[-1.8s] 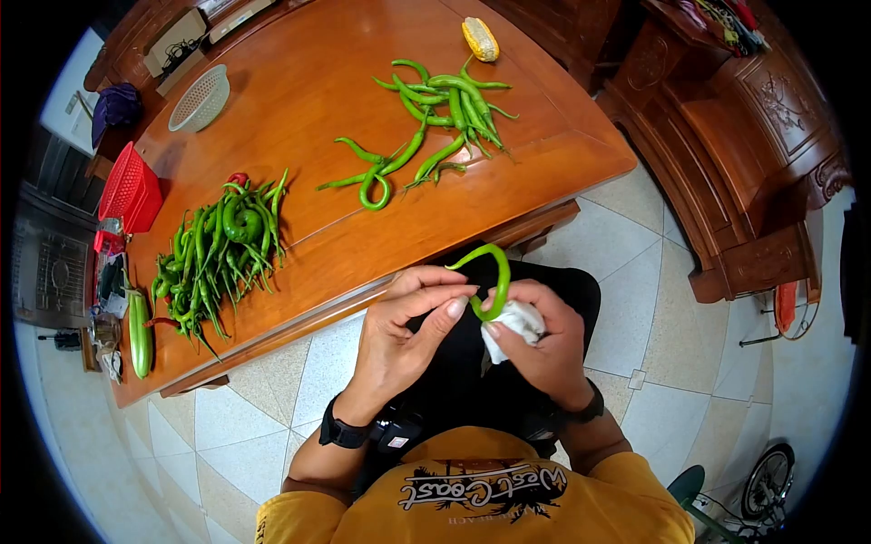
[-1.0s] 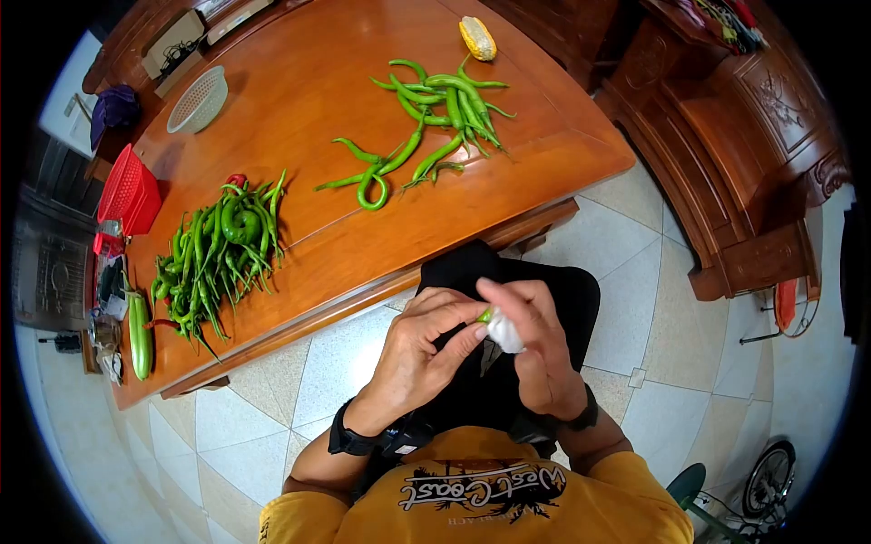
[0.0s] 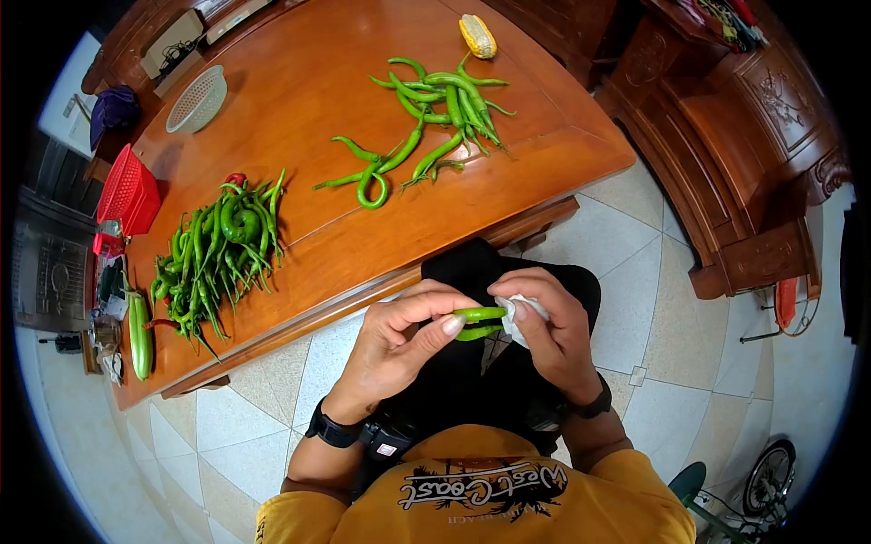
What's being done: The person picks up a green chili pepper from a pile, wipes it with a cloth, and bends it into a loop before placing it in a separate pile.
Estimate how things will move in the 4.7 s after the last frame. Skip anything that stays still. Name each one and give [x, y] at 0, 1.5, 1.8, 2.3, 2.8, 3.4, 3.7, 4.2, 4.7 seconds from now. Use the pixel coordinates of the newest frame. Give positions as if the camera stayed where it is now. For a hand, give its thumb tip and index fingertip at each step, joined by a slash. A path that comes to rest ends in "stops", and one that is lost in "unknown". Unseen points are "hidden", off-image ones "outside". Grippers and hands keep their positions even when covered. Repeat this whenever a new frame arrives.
C-shaped green chili pepper: [475, 316] [460, 306] [461, 304] [470, 299] [464, 298] [469, 303] [477, 311] [470, 311] [462, 315]
crumpled white cloth: [521, 317] [535, 299] [516, 304] [499, 320] [498, 323] [521, 321] [529, 312] [514, 306] [514, 315]
left hand: [464, 325]/[477, 308] [460, 311]/[472, 295] [465, 312]/[474, 283] [469, 317]/[482, 283] [464, 313]/[473, 281] [468, 314]/[476, 292] [476, 322]/[484, 301] [469, 322]/[476, 303] [461, 323]/[473, 306]
right hand: [516, 306]/[501, 289] [522, 300]/[518, 270] [504, 308]/[506, 293] [484, 332]/[492, 315] [488, 335]/[488, 314] [519, 309]/[508, 299] [515, 323]/[515, 284] [514, 313]/[501, 276] [506, 317]/[502, 287]

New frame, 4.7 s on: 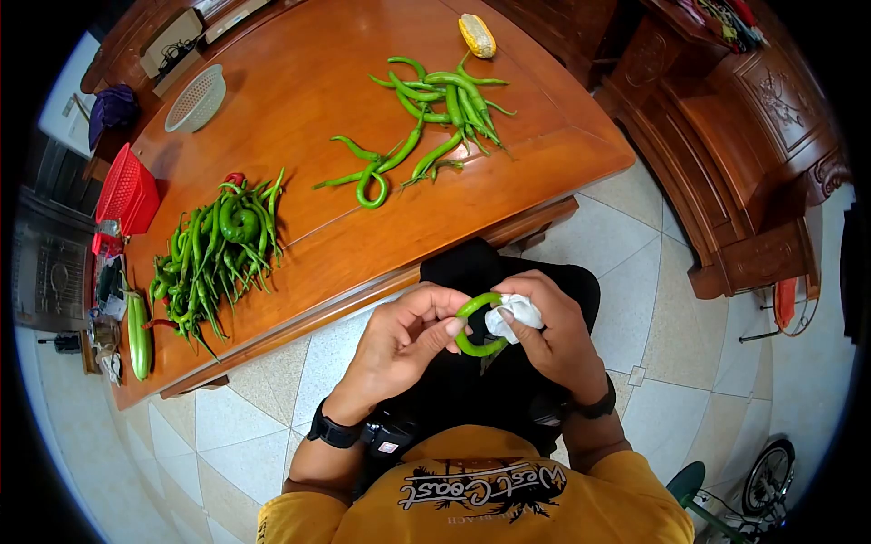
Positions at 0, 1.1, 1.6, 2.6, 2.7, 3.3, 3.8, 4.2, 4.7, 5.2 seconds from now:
C-shaped green chili pepper: [463, 316] [468, 307] [456, 298] [448, 296] [450, 297] [464, 303] [445, 293] [425, 275] [452, 299] [468, 316]
crumpled white cloth: [514, 316] [501, 313] [496, 308] [506, 312] [493, 325] [521, 304] [515, 317] [529, 306] [495, 333] [503, 328]
left hand: [461, 324]/[473, 307] [467, 315]/[474, 298] [455, 305]/[463, 287] [450, 305]/[456, 289] [452, 304]/[457, 289] [464, 313]/[466, 297] [445, 299]/[448, 283] [423, 285]/[433, 268] [445, 297]/[454, 276] [462, 314]/[472, 297]
right hand: [507, 317]/[502, 287] [485, 319]/[495, 287] [490, 326]/[501, 298] [499, 322]/[494, 298] [491, 334]/[480, 314] [506, 305]/[510, 286] [504, 322]/[503, 305] [519, 314]/[530, 295] [480, 347]/[488, 327] [483, 337]/[490, 317]

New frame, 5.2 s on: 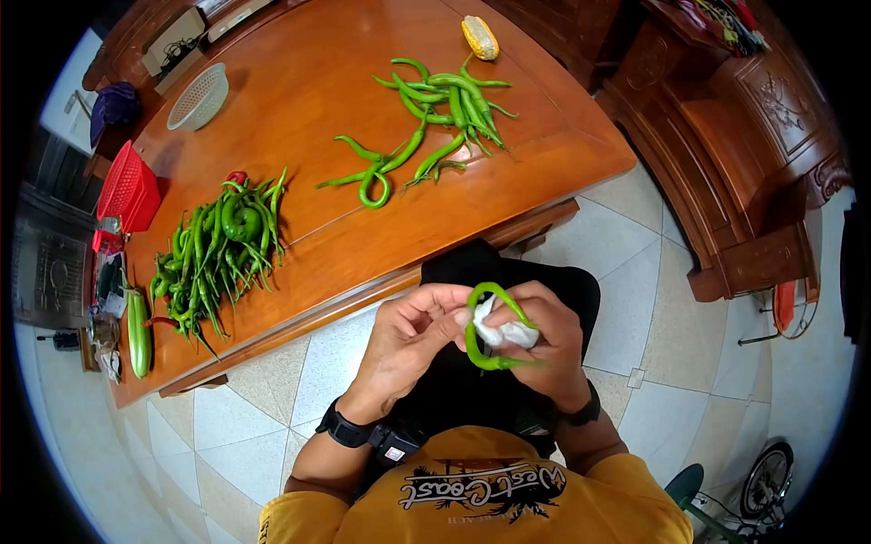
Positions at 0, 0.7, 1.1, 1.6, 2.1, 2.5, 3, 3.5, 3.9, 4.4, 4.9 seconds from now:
C-shaped green chili pepper: [471, 316] [477, 330] [480, 329] [484, 335] [482, 338] [474, 328] [460, 312] [469, 323] [462, 316] [469, 326] [475, 331]
crumpled white cloth: [505, 328] [511, 329] [524, 321] [534, 326] [531, 332] [515, 328] [489, 373] [513, 321] [493, 355] [514, 325] [518, 321]
left hand: [465, 314]/[474, 297] [473, 320]/[486, 309] [476, 325]/[488, 315] [478, 330]/[492, 323] [479, 335]/[494, 323] [467, 322]/[481, 308] [454, 308]/[462, 289] [468, 313]/[474, 298] [458, 307]/[465, 290] [468, 317]/[474, 302] [470, 323]/[481, 311]
right hand: [485, 337]/[492, 317] [493, 332]/[503, 321] [500, 322]/[508, 308] [507, 332]/[519, 314] [506, 340]/[513, 319] [489, 334]/[495, 312] [470, 385]/[463, 365] [490, 320]/[492, 299] [481, 365]/[467, 348] [494, 323]/[494, 305] [499, 320]/[499, 302]

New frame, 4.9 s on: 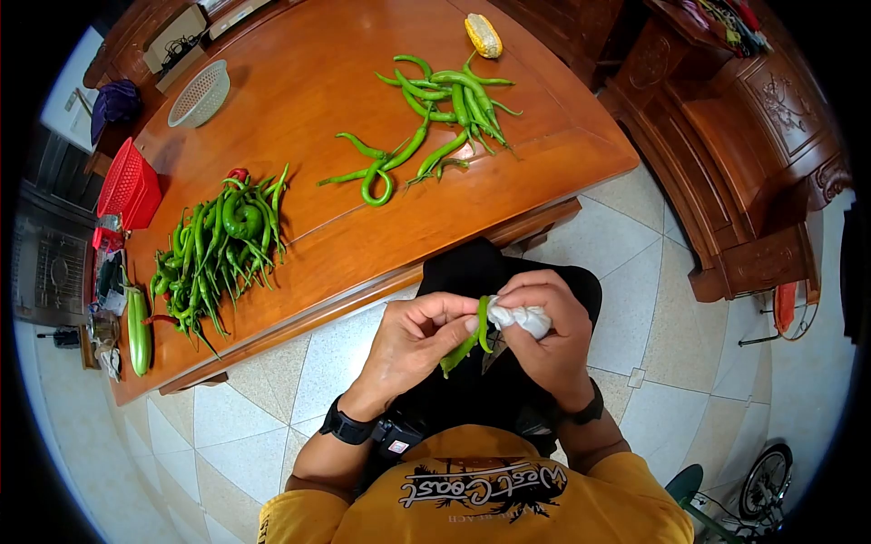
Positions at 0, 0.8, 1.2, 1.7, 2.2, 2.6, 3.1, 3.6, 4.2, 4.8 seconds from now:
C-shaped green chili pepper: [478, 329] [464, 321] [458, 309] [457, 300] [465, 317] [469, 316] [484, 298] [494, 316] [492, 316] [488, 296]
crumpled white cloth: [521, 320] [498, 346] [508, 356] [501, 338] [547, 300] [532, 312] [511, 336] [536, 315] [542, 316] [497, 341]
left hand: [473, 322]/[484, 310] [463, 310]/[470, 295] [447, 292]/[454, 280] [451, 295]/[455, 284] [462, 313]/[465, 306] [464, 310]/[467, 304] [477, 320]/[483, 307] [485, 338]/[495, 317] [480, 327]/[492, 309] [467, 316]/[478, 293]
right hand: [503, 319]/[502, 301] [482, 352]/[480, 334] [493, 368]/[493, 353] [486, 342]/[488, 325] [530, 300]/[542, 284] [515, 313]/[522, 297] [493, 339]/[499, 319] [517, 312]/[531, 299] [521, 315]/[533, 303] [482, 341]/[482, 330]

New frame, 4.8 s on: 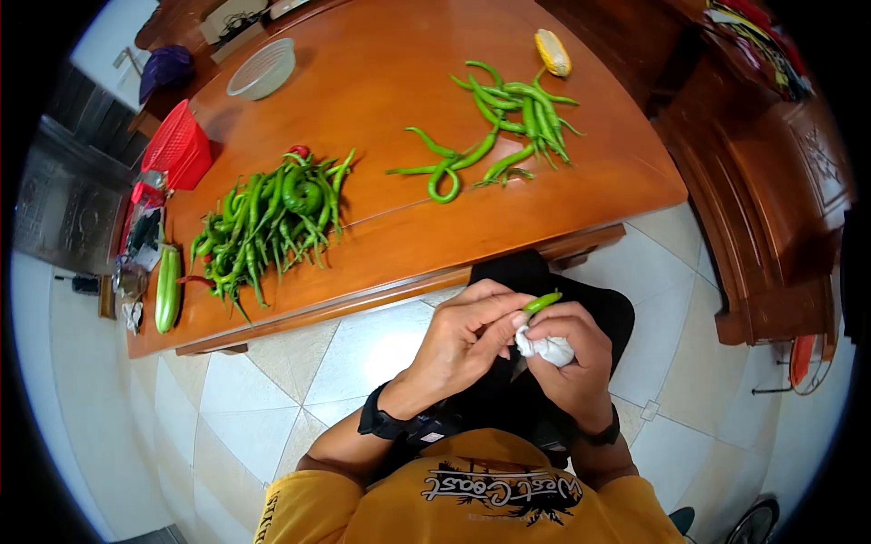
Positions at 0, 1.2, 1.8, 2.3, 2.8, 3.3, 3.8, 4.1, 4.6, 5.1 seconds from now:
C-shaped green chili pepper: [539, 305] [285, 213] stops
looped green chili pepper: [441, 199] [441, 199] [441, 199] [446, 208] [526, 288] [534, 302] [537, 322] [537, 324] [525, 351] [540, 385]
crumpled white cloth: [546, 347] [546, 336] [548, 333] [563, 334] [556, 326] [555, 334] [574, 323] [568, 342] [577, 337] [601, 353]
left hand: [523, 319]/[535, 299] [238, 176]/[233, 166] [389, 213]/[382, 198] [445, 221]/[436, 206] [517, 293]/[519, 289] [529, 326]/[534, 315] [527, 333]/[533, 326] [528, 332]/[534, 322] [511, 342]/[520, 337] [523, 369]/[536, 374]
right hand: [530, 345]/[534, 334] [532, 338]/[535, 324] [533, 336]/[536, 322] [546, 336]/[552, 322] [540, 326]/[549, 309] [541, 336]/[547, 319] [562, 323]/[568, 305] [551, 340]/[562, 326] [560, 338]/[570, 321] [589, 349]/[598, 331]

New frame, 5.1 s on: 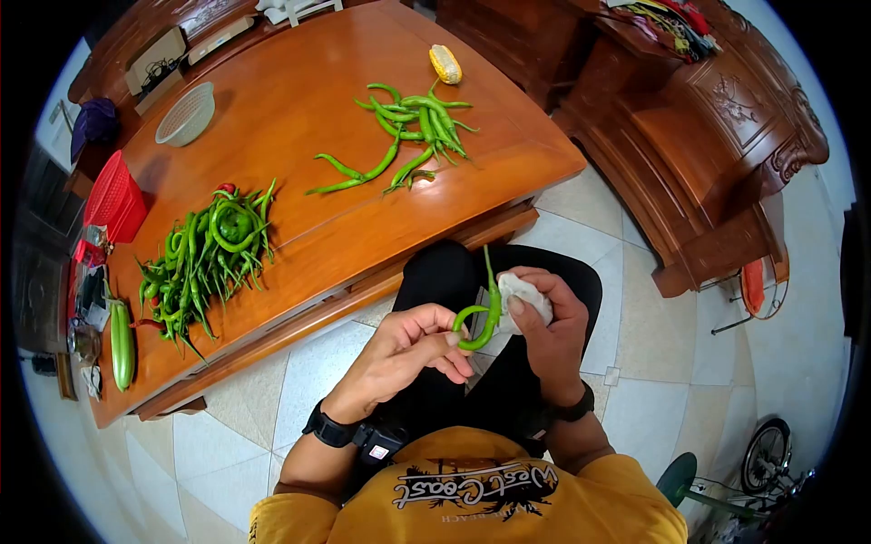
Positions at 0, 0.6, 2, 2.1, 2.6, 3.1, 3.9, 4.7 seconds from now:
looped green chili pepper: [475, 343] [462, 327] [464, 295] [460, 291] [472, 295] [473, 298] [477, 298] [470, 286]
crumpled white cloth: [523, 301] [492, 321] [495, 300] [494, 302] [509, 286] [512, 280] [509, 284] [497, 306]
left hand: [455, 331]/[468, 335] [448, 321]/[462, 318] [450, 291]/[461, 286] [448, 288]/[457, 284] [457, 292]/[457, 292] [462, 296]/[455, 298] [472, 305]/[470, 305] [459, 294]/[468, 301]
right hand: [510, 300]/[514, 282] [475, 324]/[470, 305] [481, 306]/[481, 288] [482, 308]/[484, 292] [491, 293]/[501, 277] [498, 286]/[509, 273] [498, 288]/[503, 272] [482, 321]/[486, 300]

